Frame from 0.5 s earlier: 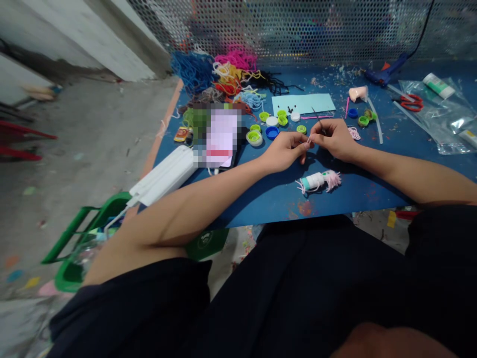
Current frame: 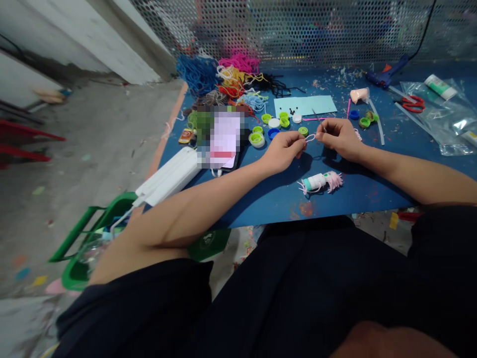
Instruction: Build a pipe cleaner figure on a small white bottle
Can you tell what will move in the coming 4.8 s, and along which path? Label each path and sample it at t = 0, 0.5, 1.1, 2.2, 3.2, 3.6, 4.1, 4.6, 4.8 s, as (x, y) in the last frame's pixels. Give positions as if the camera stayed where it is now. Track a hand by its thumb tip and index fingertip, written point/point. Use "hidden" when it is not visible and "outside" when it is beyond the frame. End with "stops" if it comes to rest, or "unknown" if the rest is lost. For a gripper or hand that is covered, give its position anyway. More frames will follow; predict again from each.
thin metal cutter blade: (320, 122) (310, 135) (306, 137) hidden (314, 146) stops
long pale pink yarn strand: (310, 137) (289, 148) (304, 142) (308, 141) hidden hidden (292, 151) stops
left hand: (303, 142)/(301, 152) (294, 135)/(293, 144) (303, 145)/(298, 154) (306, 144)/(304, 153) (308, 149)/(297, 161) (298, 153)/(296, 155) (326, 200)/(325, 178) (318, 192)/(325, 179) (316, 192)/(326, 180)
right hand: (311, 136)/(318, 138) (321, 138)/(319, 138) (314, 142)/(317, 142) (304, 146)/(309, 142) (317, 128)/(317, 136) (311, 130)/(315, 137) (310, 132)/(319, 138) (310, 128)/(317, 136) (311, 128)/(319, 135)

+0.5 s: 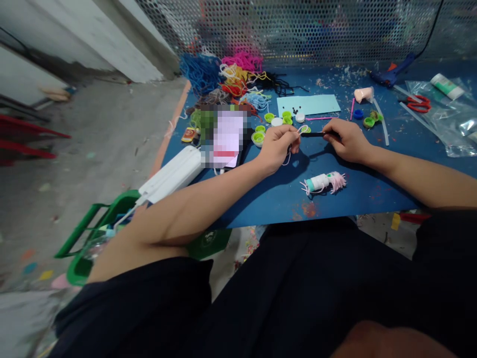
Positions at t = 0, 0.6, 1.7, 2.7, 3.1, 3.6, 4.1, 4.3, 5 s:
thin metal cutter blade: (313, 134) (310, 136) hidden (317, 145) stops
long pale pink yarn strand: (291, 147) (307, 141) (311, 141) hidden hidden (295, 151) stops
left hand: (297, 134)/(296, 143) (306, 145)/(301, 154) (309, 144)/(307, 153) (311, 149)/(299, 160) (301, 152)/(299, 155) (329, 200)/(328, 178) (321, 193)/(328, 179) (319, 192)/(329, 180) (321, 189)/(329, 176)
right hand: (324, 137)/(322, 138) (317, 142)/(320, 142) (308, 146)/(312, 142) (321, 127)/(320, 136) (314, 129)/(318, 136) (314, 132)/(322, 138) (314, 128)/(321, 135) stops

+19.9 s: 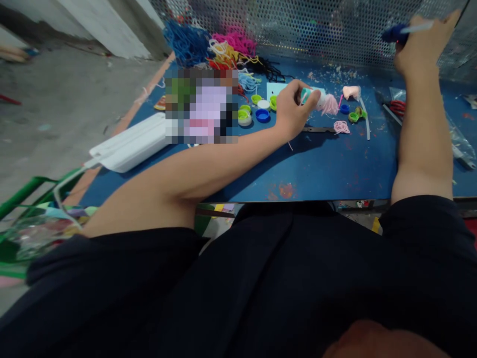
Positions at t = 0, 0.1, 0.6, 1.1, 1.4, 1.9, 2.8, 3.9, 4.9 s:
small white bottle with pink yarn hair: (319, 100) (321, 102) (280, 70) (284, 127) (259, 102) (267, 114) (284, 122) stops
short pale pink yarn piece: hidden hidden hidden hidden hidden hidden (331, 85) (291, 124) (292, 124)
blue hot glue gun: hidden (391, 51) (374, 81) stops
left hand: (318, 92)/(311, 98) (321, 91)/(312, 96) (254, 39)/(270, 67) (273, 92)/(281, 119) (237, 72)/(248, 97) (248, 96)/(255, 108) (279, 123)/(269, 120) (290, 134)/(270, 128) (294, 136)/(271, 131)

